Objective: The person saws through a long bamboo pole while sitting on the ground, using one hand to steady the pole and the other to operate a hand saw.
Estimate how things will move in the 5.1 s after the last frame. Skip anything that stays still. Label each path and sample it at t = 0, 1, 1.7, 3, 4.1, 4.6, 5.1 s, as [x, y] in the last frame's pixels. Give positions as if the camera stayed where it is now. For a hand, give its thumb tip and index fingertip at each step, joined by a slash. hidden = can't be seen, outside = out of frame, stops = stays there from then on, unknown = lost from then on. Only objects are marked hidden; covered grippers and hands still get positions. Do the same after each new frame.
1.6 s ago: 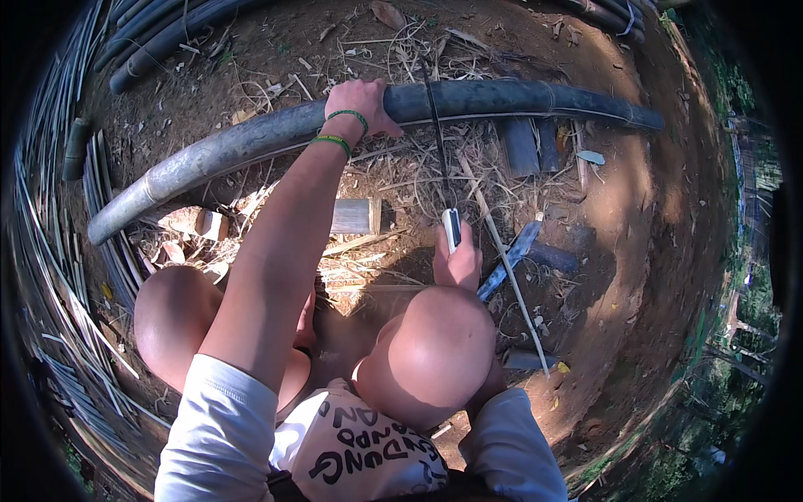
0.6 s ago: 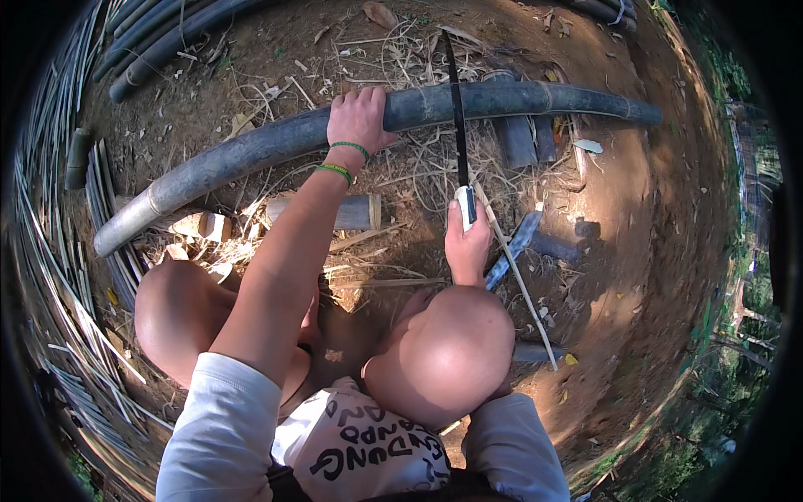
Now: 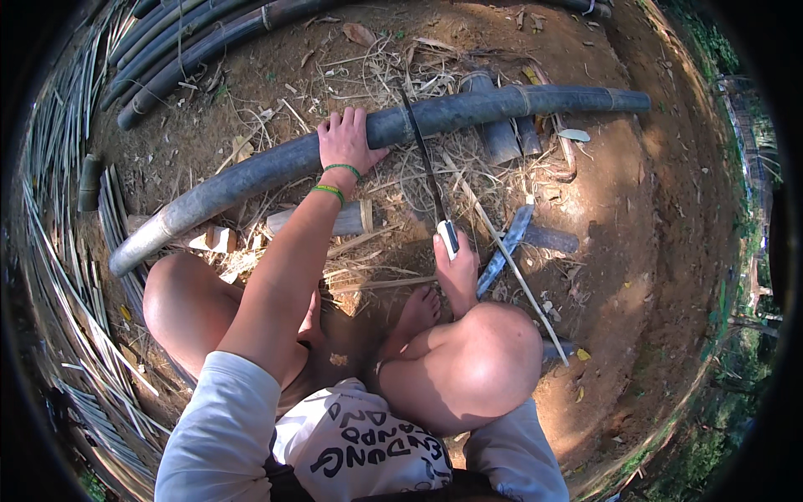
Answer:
hand saw with white and black handle: [430, 178] [406, 130] [397, 108] [400, 110] [420, 175] [406, 140] [389, 86]
long dark bamboo pole: [380, 129] [383, 115] [368, 124] [362, 125] [353, 127] [351, 125] [368, 125]
right hand: [437, 238]/[446, 234] [410, 178]/[420, 179] [408, 159]/[421, 162] [406, 156]/[418, 159] [427, 235]/[438, 228] [417, 194]/[430, 190] [398, 133]/[413, 136]

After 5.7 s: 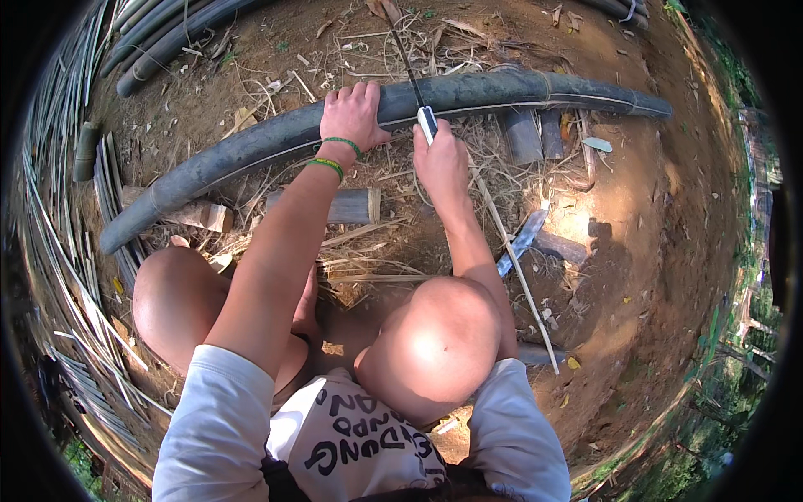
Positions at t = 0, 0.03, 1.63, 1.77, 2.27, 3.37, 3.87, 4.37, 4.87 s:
hand saw with white and black handle: [413, 82] [410, 80] [438, 165] [414, 111] [438, 169] [416, 57] [429, 152] [439, 160] [447, 168]
long dark bamboo pole: [383, 107] [381, 105] [368, 106] [365, 103] [368, 105] [383, 102] [366, 98] [377, 100] [376, 100]
left hand: [383, 134]/[371, 92] [382, 135]/[370, 92] [383, 130]/[363, 88] [384, 129]/[364, 88] [385, 128]/[366, 86] [383, 128]/[367, 89] [379, 127]/[359, 87] [383, 129]/[367, 86] [372, 139]/[364, 73]
right hand: [417, 128]/[433, 132] [417, 131]/[432, 135] [439, 221]/[449, 215] [426, 168]/[438, 168] [441, 229]/[450, 222] [408, 102]/[423, 110] [430, 212]/[445, 213] [440, 226]/[453, 229] [456, 244]/[476, 234]

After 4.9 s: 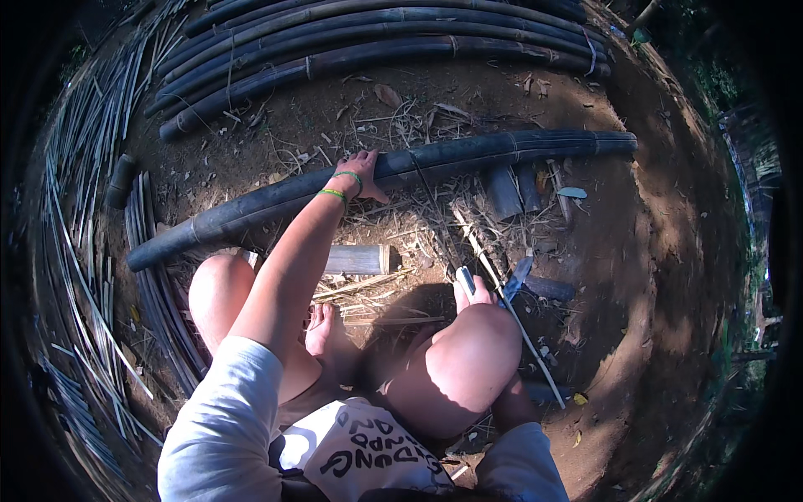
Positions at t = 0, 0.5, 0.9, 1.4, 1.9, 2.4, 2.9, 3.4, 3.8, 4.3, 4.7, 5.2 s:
long dark bamboo pole: [384, 172] [301, 196] stops
left hand: [382, 204]/[375, 151] [288, 146]/[272, 114] [196, 240]/[179, 231] [212, 132]/[198, 120] [259, 180]/[246, 155] [265, 183]/[254, 160] [260, 183]/[248, 160] stops
right hand: [453, 287]/[469, 280] [444, 279]/[451, 274] [449, 276]/[455, 271] [455, 268]/[462, 260] [455, 274]/[467, 265] [454, 275]/[465, 268] [454, 276]/[468, 269] [453, 275]/[466, 268] stops

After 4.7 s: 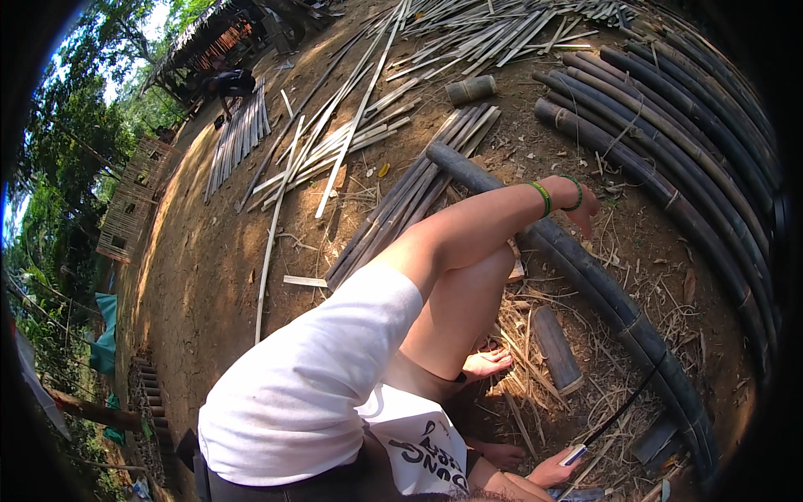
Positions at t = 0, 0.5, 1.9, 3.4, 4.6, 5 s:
hand saw with white and black handle: [609, 422] [608, 420] [604, 427] [601, 427] [651, 368] [658, 357]
long dark bamboo pole: [612, 301] [612, 301] [619, 304] [632, 318] [650, 340] [647, 341]
left hand: [585, 243]/[589, 213] [586, 241]/[587, 213] [612, 348]/[635, 309] [608, 344]/[632, 308] [604, 340]/[630, 304] [602, 339]/[630, 304]
right hand: [573, 447]/[579, 449] [573, 446]/[580, 449] [559, 451]/[572, 455] [561, 451]/[565, 455] [621, 397]/[620, 407] [627, 392]/[623, 403]

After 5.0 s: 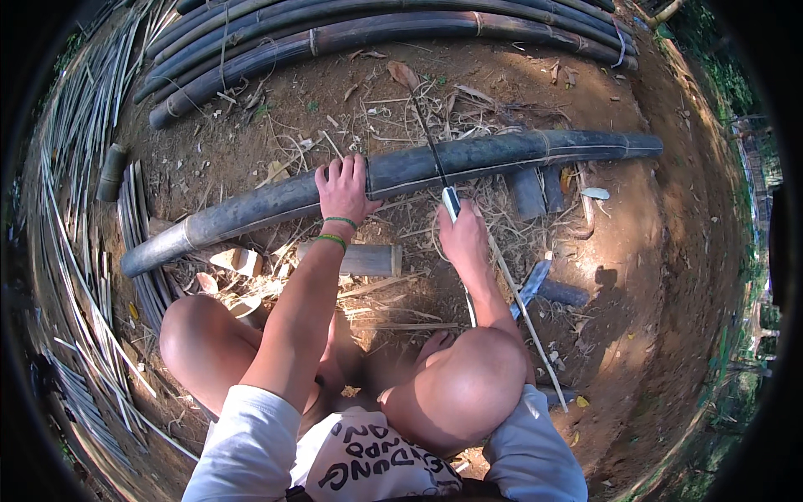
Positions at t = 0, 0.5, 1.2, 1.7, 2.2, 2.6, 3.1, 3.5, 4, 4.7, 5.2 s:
hand saw with white and black handle: [434, 154] [454, 226] [460, 223] [435, 151] [442, 157] [458, 230] [435, 165] [436, 162] [452, 222] [453, 219] [428, 137]
left hand: [374, 202]/[357, 155] [390, 202]/[372, 157] [390, 204]/[382, 156] [392, 200]/[379, 154] [396, 195]/[381, 151] [392, 195]/[376, 153] stops
right hand: [443, 209]/[455, 215] [460, 301]/[474, 297] [463, 283]/[473, 283] [442, 207]/[453, 213] [446, 210]/[456, 215] [461, 291]/[473, 294] [442, 221]/[452, 224] [443, 213]/[453, 218] [455, 280]/[467, 280] [455, 276]/[467, 277] [431, 179]/[441, 184]

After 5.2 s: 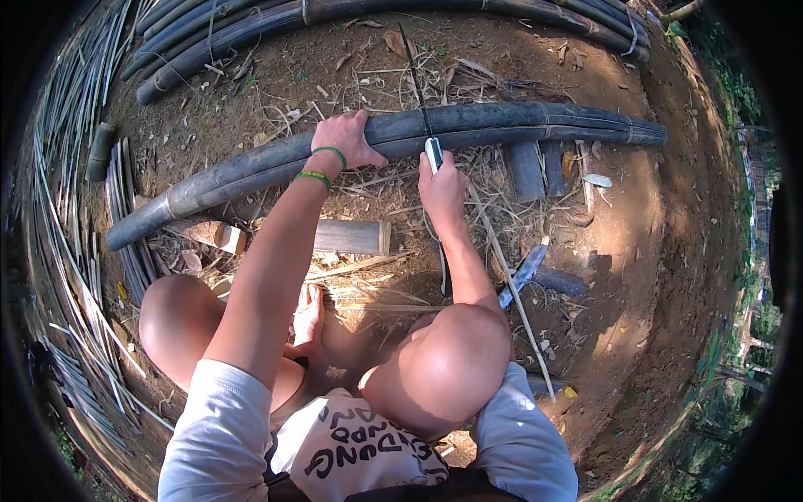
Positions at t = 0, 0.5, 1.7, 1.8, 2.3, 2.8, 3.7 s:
hand saw with white and black handle: [423, 110] [446, 182] [455, 229] [455, 207] [458, 238] [434, 139] [460, 235]
long dark bamboo pole: [383, 137] [380, 139] [393, 164] [399, 166] [395, 167] [399, 164] [403, 156]
left hand: [384, 164]/[362, 122] [386, 166]/[367, 119] [392, 186]/[383, 149] [389, 187]/[383, 149] [392, 189]/[385, 150] [388, 184]/[379, 148] [392, 179]/[378, 144]
right hand: [424, 155]/[435, 160] [448, 247]/[458, 247] [458, 295]/[467, 295] [452, 267]/[462, 269] [455, 296]/[466, 295] [436, 199]/[446, 206] [454, 290]/[463, 290]

